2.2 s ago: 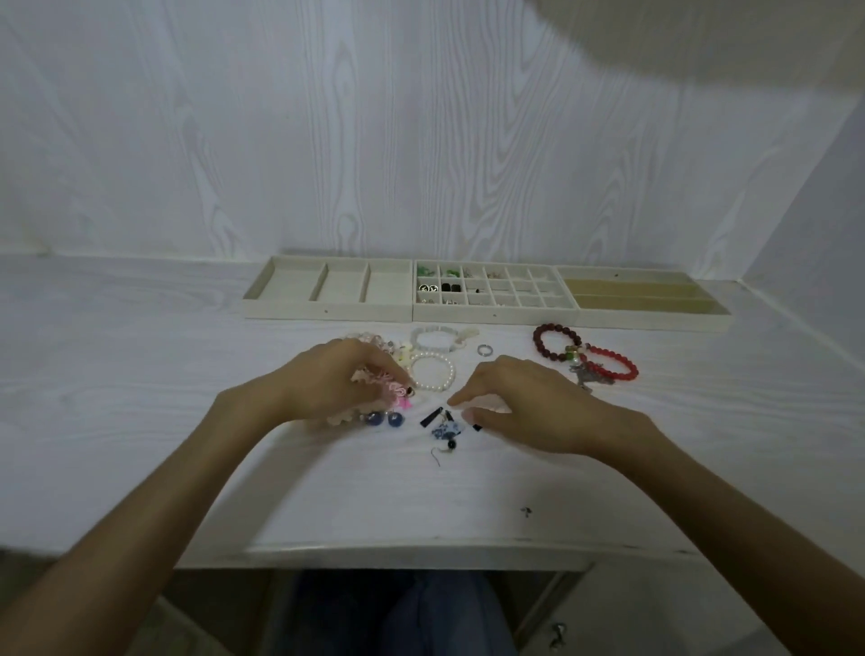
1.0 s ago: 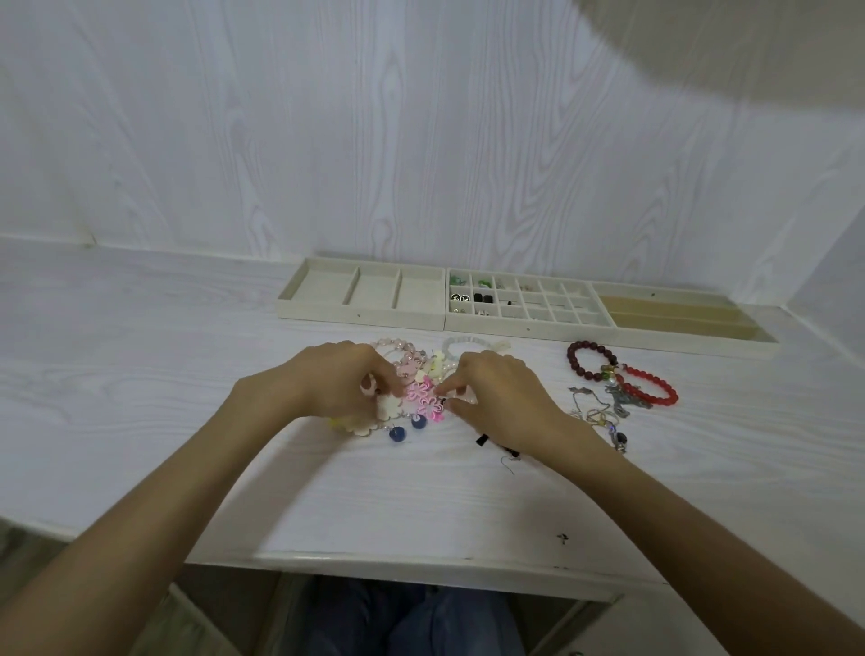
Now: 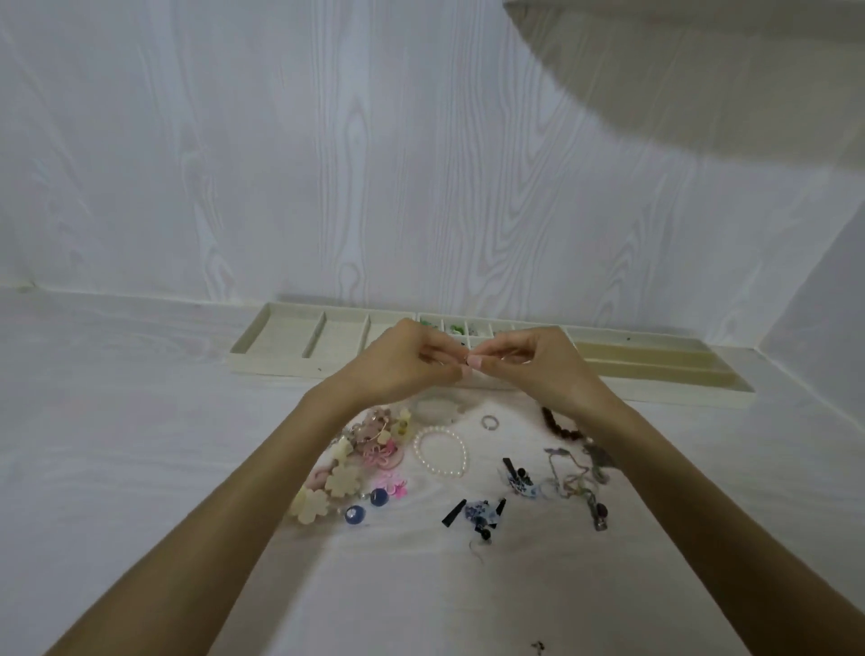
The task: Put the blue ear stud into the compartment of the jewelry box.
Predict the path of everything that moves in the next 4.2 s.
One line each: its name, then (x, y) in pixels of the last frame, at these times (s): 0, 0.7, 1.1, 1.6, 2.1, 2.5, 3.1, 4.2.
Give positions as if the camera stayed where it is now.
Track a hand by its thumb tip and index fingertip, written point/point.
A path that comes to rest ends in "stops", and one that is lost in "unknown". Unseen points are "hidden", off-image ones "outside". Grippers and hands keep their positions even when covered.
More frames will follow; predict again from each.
left hand: (468, 372)/(478, 361) (487, 308)/(489, 306) (456, 341)/(470, 333) (453, 344)/(475, 340) (445, 340)/(468, 332) (449, 335)/(468, 328) (472, 331)/(484, 335) (475, 339)/(483, 334)
right hand: (468, 357)/(466, 353) (487, 297)/(486, 297) (481, 324)/(481, 327) (473, 339)/(473, 340) (472, 340)/(472, 338) (478, 331)/(474, 332) (503, 331)/(477, 340) (499, 337)/(476, 339)

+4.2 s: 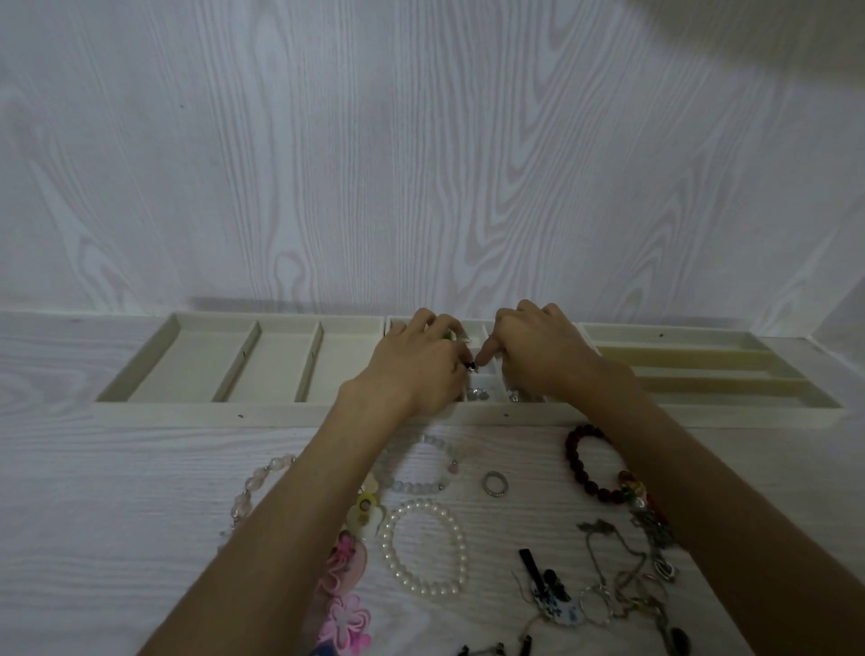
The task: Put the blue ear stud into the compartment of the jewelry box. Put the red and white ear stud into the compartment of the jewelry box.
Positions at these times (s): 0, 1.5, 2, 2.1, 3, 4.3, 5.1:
white flower earring with blue bead: hidden (310, 650) (310, 650) (310, 650) (420, 631) (527, 316) (542, 327)
left hand: (466, 356)/(476, 345) (417, 360)/(442, 350) (285, 609)/(322, 619) outside outside (530, 313)/(536, 308) (535, 317)/(538, 316)
right hand: (499, 351)/(467, 354) (513, 403)/(474, 382) outside/(332, 607) outside/(289, 648) (392, 554)/outside (542, 290)/(533, 279) (552, 311)/(554, 307)

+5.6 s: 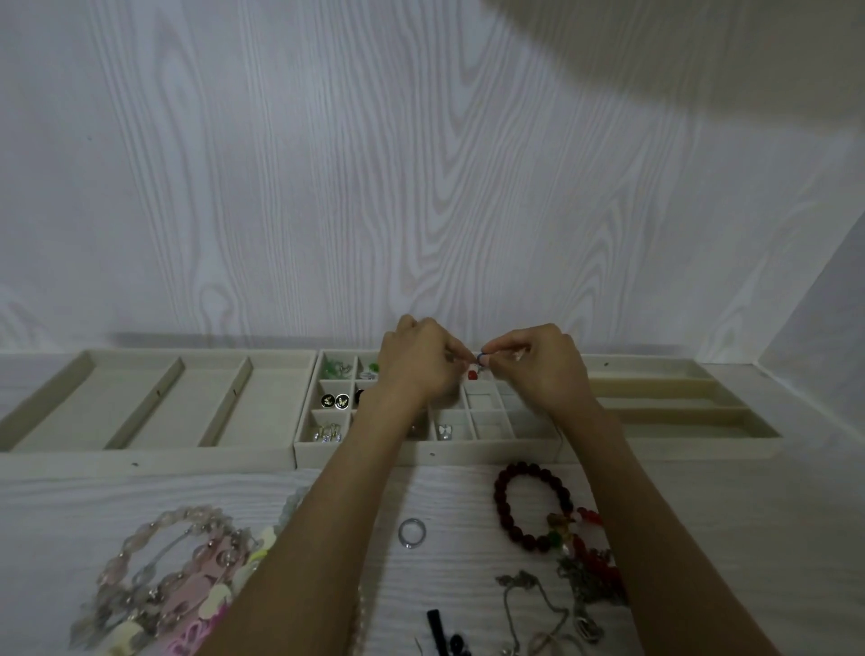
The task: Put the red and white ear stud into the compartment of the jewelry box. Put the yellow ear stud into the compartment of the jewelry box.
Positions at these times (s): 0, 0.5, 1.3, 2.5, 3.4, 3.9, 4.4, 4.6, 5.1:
white flower earring with blue bead: outside outside outside hidden (484, 398) (485, 336) (480, 364) stops
left hand: (467, 354)/(474, 349) (450, 356)/(471, 361) (329, 371)/(357, 375) outside (486, 395)/(482, 378) (479, 335)/(488, 325) (479, 357)/(483, 358) (462, 352)/(478, 348) (456, 353)/(477, 352)
right hand: (480, 354)/(481, 349) (508, 354)/(482, 353) (453, 391)/(426, 400) outside (485, 342)/(470, 345) (493, 313)/(489, 300) (483, 352)/(485, 346) stops

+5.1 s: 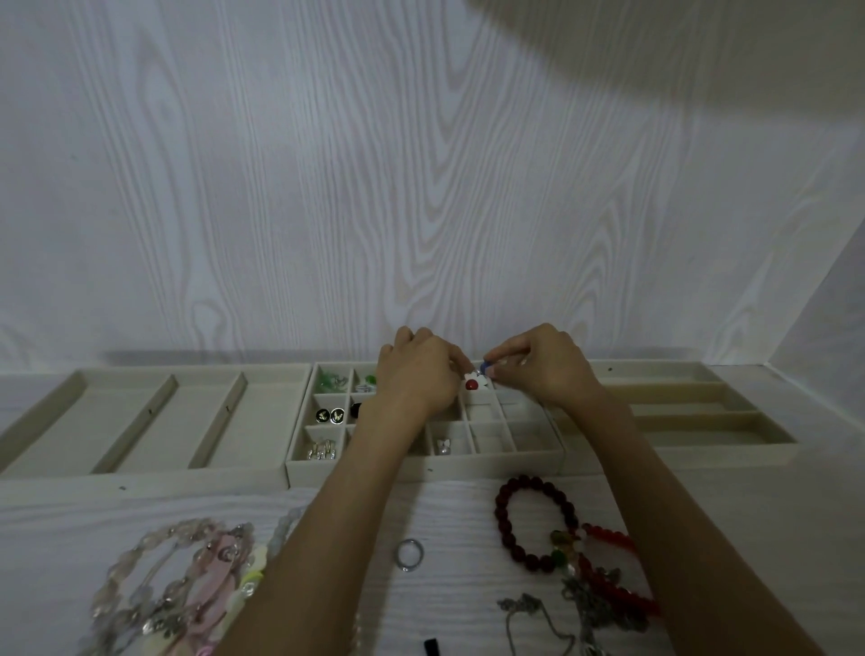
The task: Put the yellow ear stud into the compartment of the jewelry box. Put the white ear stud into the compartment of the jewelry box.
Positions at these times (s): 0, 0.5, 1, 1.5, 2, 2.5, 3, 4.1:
left hand: (454, 362)/(475, 361) (447, 371)/(476, 358) (452, 371)/(475, 357) (448, 372)/(464, 357) (452, 382)/(470, 359) (450, 378)/(468, 358) (447, 380)/(475, 356) (204, 453)/(239, 463)
right hand: (483, 367)/(481, 358) (527, 353)/(491, 352) (512, 362)/(484, 353) (529, 374)/(503, 364) (510, 363)/(483, 361) (504, 366)/(475, 355) (499, 376)/(474, 381) (415, 521)/(354, 539)

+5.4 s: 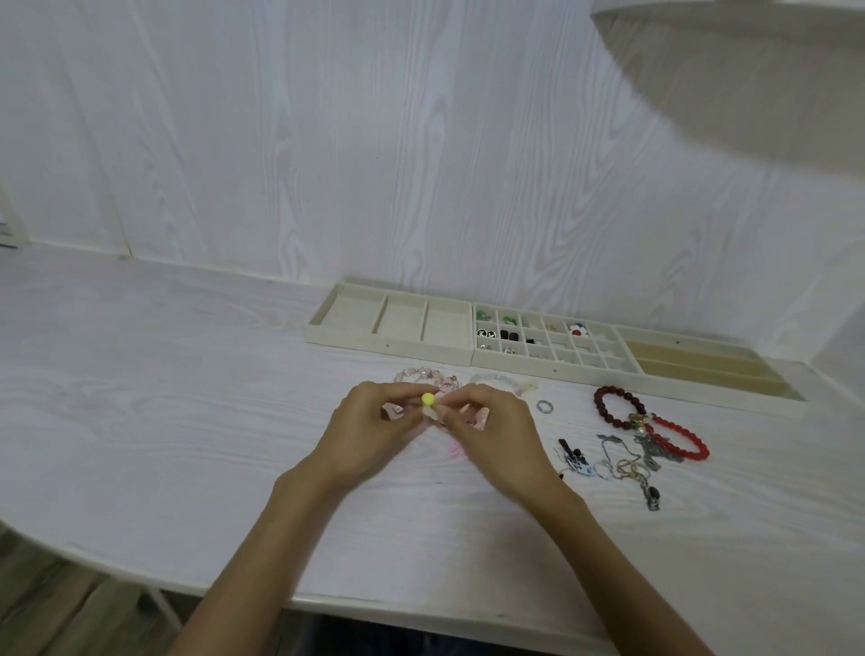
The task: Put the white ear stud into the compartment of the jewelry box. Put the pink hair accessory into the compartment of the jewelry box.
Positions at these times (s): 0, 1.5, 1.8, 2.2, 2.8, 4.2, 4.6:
flower earring with yellow bead: (428, 402) (599, 328) stops
white flower earring with yellow bead: (468, 400) (468, 400) (468, 400) (468, 400) (468, 400) (534, 323) (661, 284)
left hand: (440, 411)/(449, 396) (511, 355)/(489, 328) (499, 348)/(477, 311) (499, 353)/(478, 317) (459, 354)/(462, 355) (535, 324)/(538, 316) (564, 338)/(529, 300)
right hand: (435, 408)/(432, 404) (600, 324)/(598, 321) (599, 326)/(602, 320) (607, 318)/(607, 309) (473, 388)/(461, 378) (546, 325)/(533, 318) (667, 283)/(666, 272)

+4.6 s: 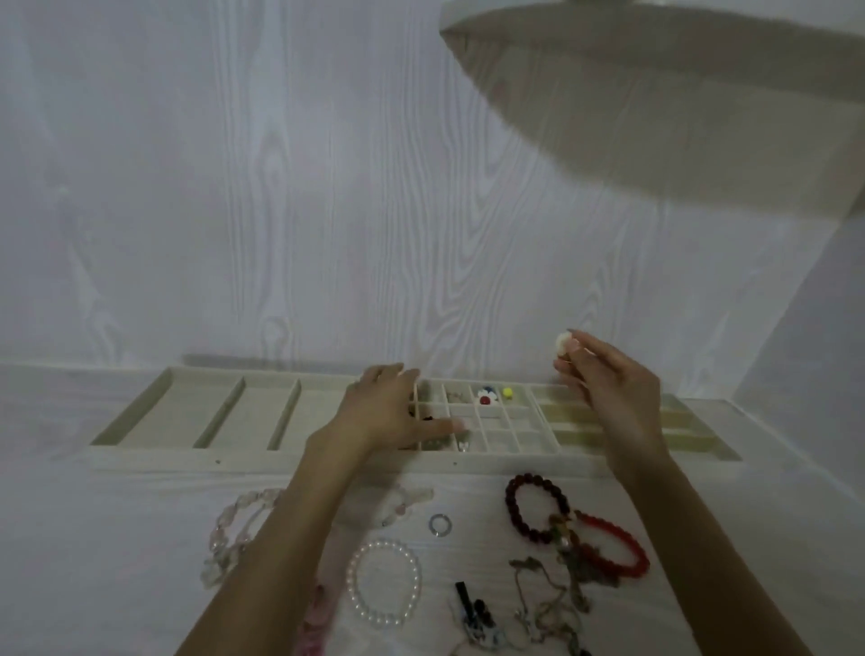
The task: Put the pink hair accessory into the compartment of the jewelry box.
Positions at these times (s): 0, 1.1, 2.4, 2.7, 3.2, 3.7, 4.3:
white flower earring with yellow bead: (565, 344) (512, 394) (514, 400) (514, 400) (514, 393) stops
left hand: (460, 422)/(420, 369) (358, 395)/(369, 386) (487, 385)/(504, 394) (488, 384)/(502, 393) (491, 380)/(501, 388) (497, 377)/(508, 386) (503, 371)/(513, 373)
right hand: (570, 345)/(569, 330) (528, 390)/(509, 387) (545, 389)/(506, 389) (547, 388)/(511, 391) (545, 381)/(515, 388) (543, 381)/(516, 384) (553, 376)/(521, 373)

